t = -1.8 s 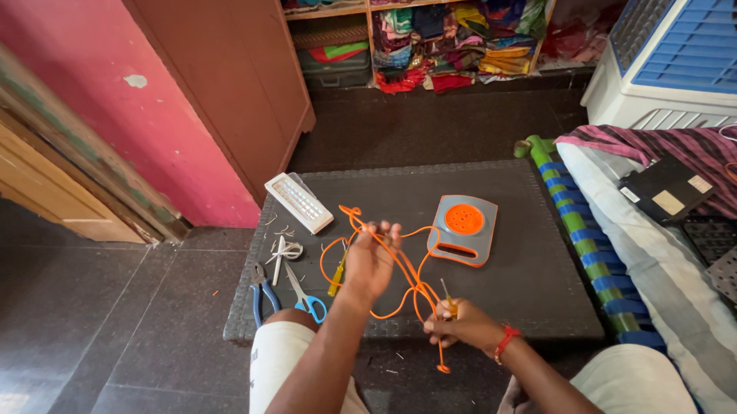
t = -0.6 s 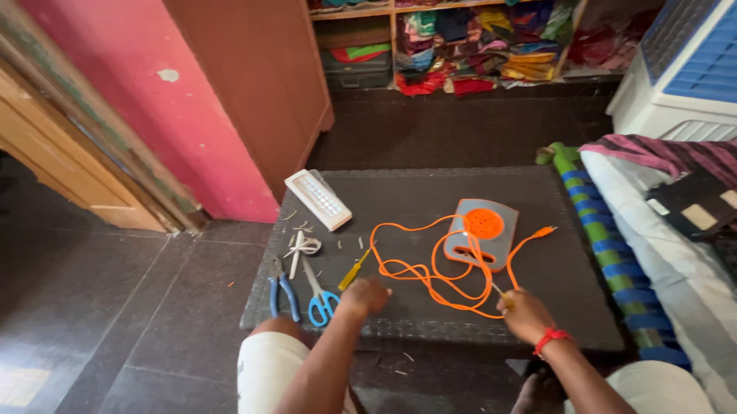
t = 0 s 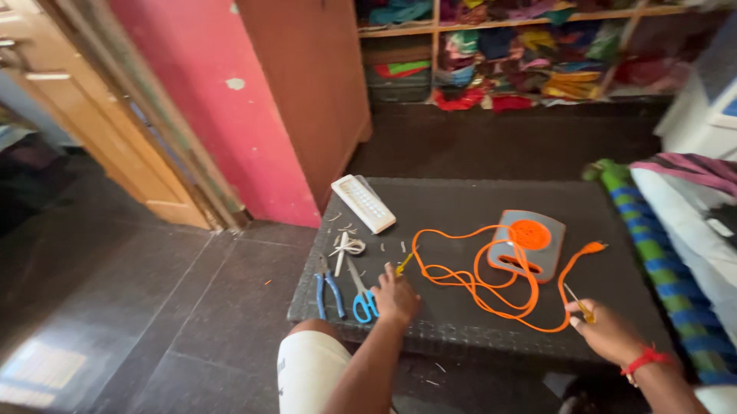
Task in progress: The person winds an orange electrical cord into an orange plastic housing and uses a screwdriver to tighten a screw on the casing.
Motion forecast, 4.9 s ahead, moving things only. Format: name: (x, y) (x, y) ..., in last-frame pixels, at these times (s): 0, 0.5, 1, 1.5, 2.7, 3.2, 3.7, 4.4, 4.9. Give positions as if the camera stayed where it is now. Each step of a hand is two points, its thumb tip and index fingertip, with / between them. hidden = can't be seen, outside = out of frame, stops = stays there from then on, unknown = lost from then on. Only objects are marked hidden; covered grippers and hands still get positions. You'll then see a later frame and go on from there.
orange electrical cord: (489, 274) (503, 280) (496, 293) (497, 286) (499, 290) (486, 285) (476, 268) (492, 233) (492, 233)
orange and grey plastic housing: (526, 245) (526, 245) (526, 245) (526, 245) (554, 275) (576, 269) (644, 281) (538, 320) (456, 336)
amber-handled screwdriver: (582, 307) (607, 292) (586, 284) (544, 306) (600, 305) (650, 285) (640, 296) (548, 294) (533, 292)
yellow screwdriver: (404, 262) (406, 263) (403, 286) stops
left hand: (418, 299)/(400, 277) (422, 303)/(401, 282) (455, 317)/(446, 273) (514, 346)/(512, 290) (520, 347)/(515, 296) (527, 378)/(528, 325) (527, 334)/(525, 304) (523, 288)/(535, 301) (409, 319)/(424, 321)
right hand: (571, 320)/(569, 308) (599, 301)/(596, 299) (574, 289)/(573, 290) (535, 303)/(524, 288) (589, 310)/(594, 307) (618, 291)/(629, 285) (627, 298)/(631, 294) (533, 309)/(531, 311) (526, 300)/(514, 304)

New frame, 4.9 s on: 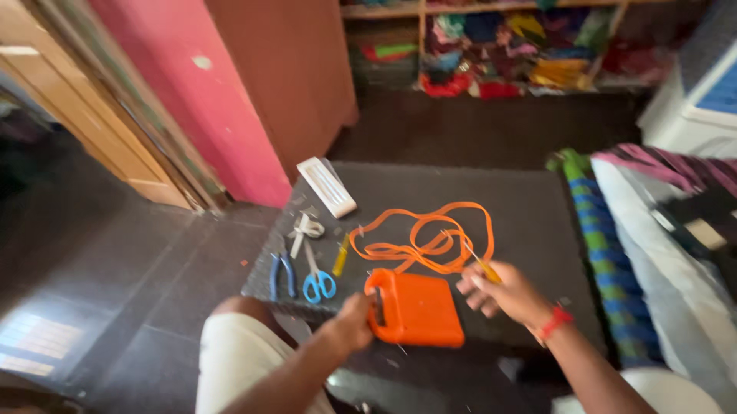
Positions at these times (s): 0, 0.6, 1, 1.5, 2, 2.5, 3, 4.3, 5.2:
orange and grey plastic housing: (416, 308) (431, 255) (456, 245) (455, 269) (451, 276) (451, 276) (455, 281) (452, 280) (462, 283)
amber-handled screwdriver: (485, 268) (484, 295) (518, 290) (496, 287) (464, 302) (455, 288) (452, 294) (447, 299) (439, 303)
left hand: (373, 288)/(387, 292) (394, 251)/(405, 247) (430, 249)/(431, 248) (427, 310)/(426, 300) (443, 351)/(440, 319) (430, 330)/(412, 301) (422, 309)/(416, 305) (419, 309)/(415, 306) (419, 305)/(410, 310)
right hand: (477, 276)/(467, 279) (478, 304)/(474, 307) (511, 300)/(504, 307) (502, 301)/(495, 291) (456, 306)/(453, 299) (443, 294)/(448, 291) (444, 296)/(450, 279) (442, 300)/(442, 276) (439, 294)/(428, 278)

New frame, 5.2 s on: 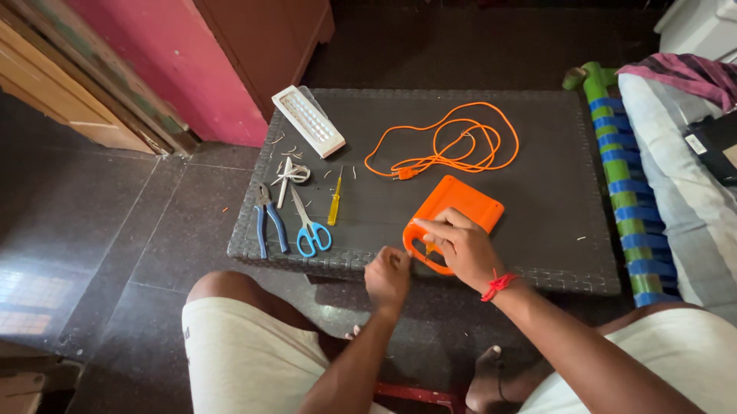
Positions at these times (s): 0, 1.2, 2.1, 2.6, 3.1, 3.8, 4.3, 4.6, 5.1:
orange and grey plastic housing: (454, 222) (448, 216) (420, 231) (443, 236) (455, 224) stops
amber-handled screwdriver: (431, 245) (436, 244) (401, 243) (418, 248) (431, 241) (433, 238) (419, 238) (424, 236) (423, 233)
left hand: (409, 249)/(399, 255) (455, 294)/(471, 278) (382, 280)/(368, 263) (406, 269)/(389, 239) (414, 271)/(398, 240) (428, 290)/(424, 257) (422, 288)/(428, 257) stops
right hand: (429, 235)/(417, 220) (423, 243)/(416, 232) (405, 245)/(399, 235) (414, 245)/(417, 239) (430, 238)/(435, 232) (433, 234)/(438, 231) (426, 233)/(409, 217) (417, 226)/(421, 218) (431, 223)/(419, 211)

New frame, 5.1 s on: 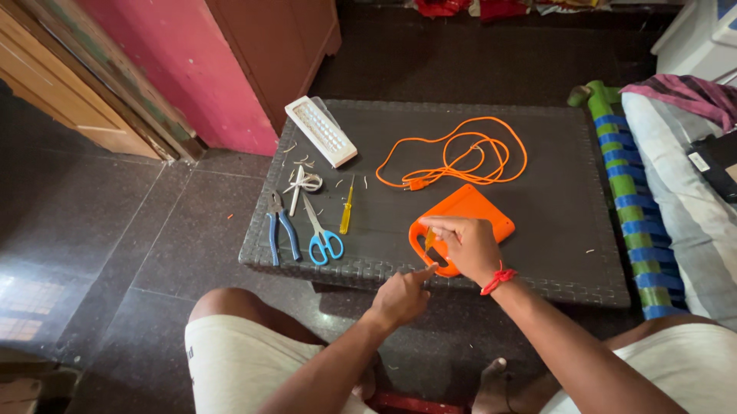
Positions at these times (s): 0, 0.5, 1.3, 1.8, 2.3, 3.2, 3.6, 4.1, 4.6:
orange and grey plastic housing: (462, 229) (462, 229) (462, 229) (462, 229) (462, 229) (462, 229) (447, 235) stops
amber-handled screwdriver: (430, 239) (428, 241) (430, 247) (431, 247) (434, 242) (431, 245) (451, 234) (459, 222) (503, 221)
left hand: (426, 293)/(436, 262) (429, 295)/(437, 265) (429, 296)/(437, 265) (429, 294)/(438, 265) (433, 296)/(438, 266) (427, 275)/(421, 272) (421, 267)/(415, 257) (377, 233)/(373, 231) (353, 209)/(346, 201)
right hand: (437, 229)/(425, 218) (430, 233)/(418, 224) (431, 236)/(422, 225) (432, 236)/(422, 226) (439, 231)/(428, 219) (433, 233)/(427, 218) (454, 221)/(455, 210) (484, 209)/(481, 208) (537, 201)/(524, 211)

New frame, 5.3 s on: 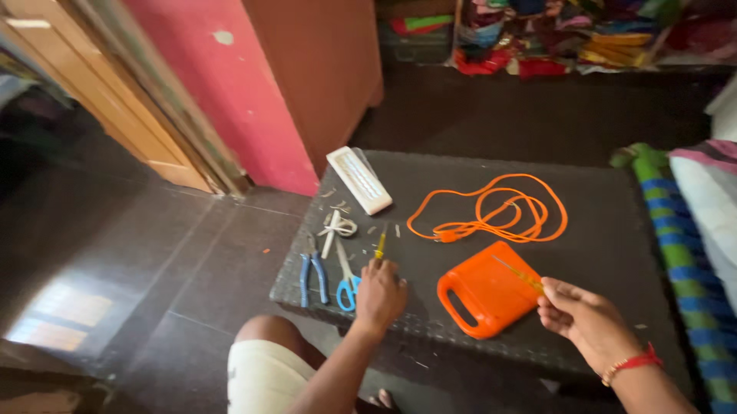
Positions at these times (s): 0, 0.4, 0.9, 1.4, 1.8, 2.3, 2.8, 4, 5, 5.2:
orange and grey plastic housing: (491, 289) (487, 285) (500, 312) (489, 312) (490, 312) (467, 302) (465, 291) (495, 302) (496, 309) (495, 309)
amber-handled screwdriver: (525, 278) (540, 276) (552, 279) (540, 279) (527, 267) (522, 278) (488, 309) (471, 306) (472, 300) (473, 299)
left hand: (401, 281)/(394, 269) (444, 306)/(425, 260) (472, 292)/(471, 285) (463, 292)/(454, 267) (465, 290)/(455, 273) (438, 294)/(414, 307) (438, 307)/(437, 292) (460, 317)/(463, 305) (466, 310)/(467, 313) (464, 310)/(466, 312)
right hand: (550, 291)/(542, 287) (553, 292)/(539, 297) (520, 306)/(545, 306) (512, 304)/(538, 304) (540, 281)/(533, 302) (530, 290)/(535, 304) (489, 314)/(492, 305) (471, 292)/(480, 293) (473, 295)/(463, 279) (472, 295)/(466, 272)

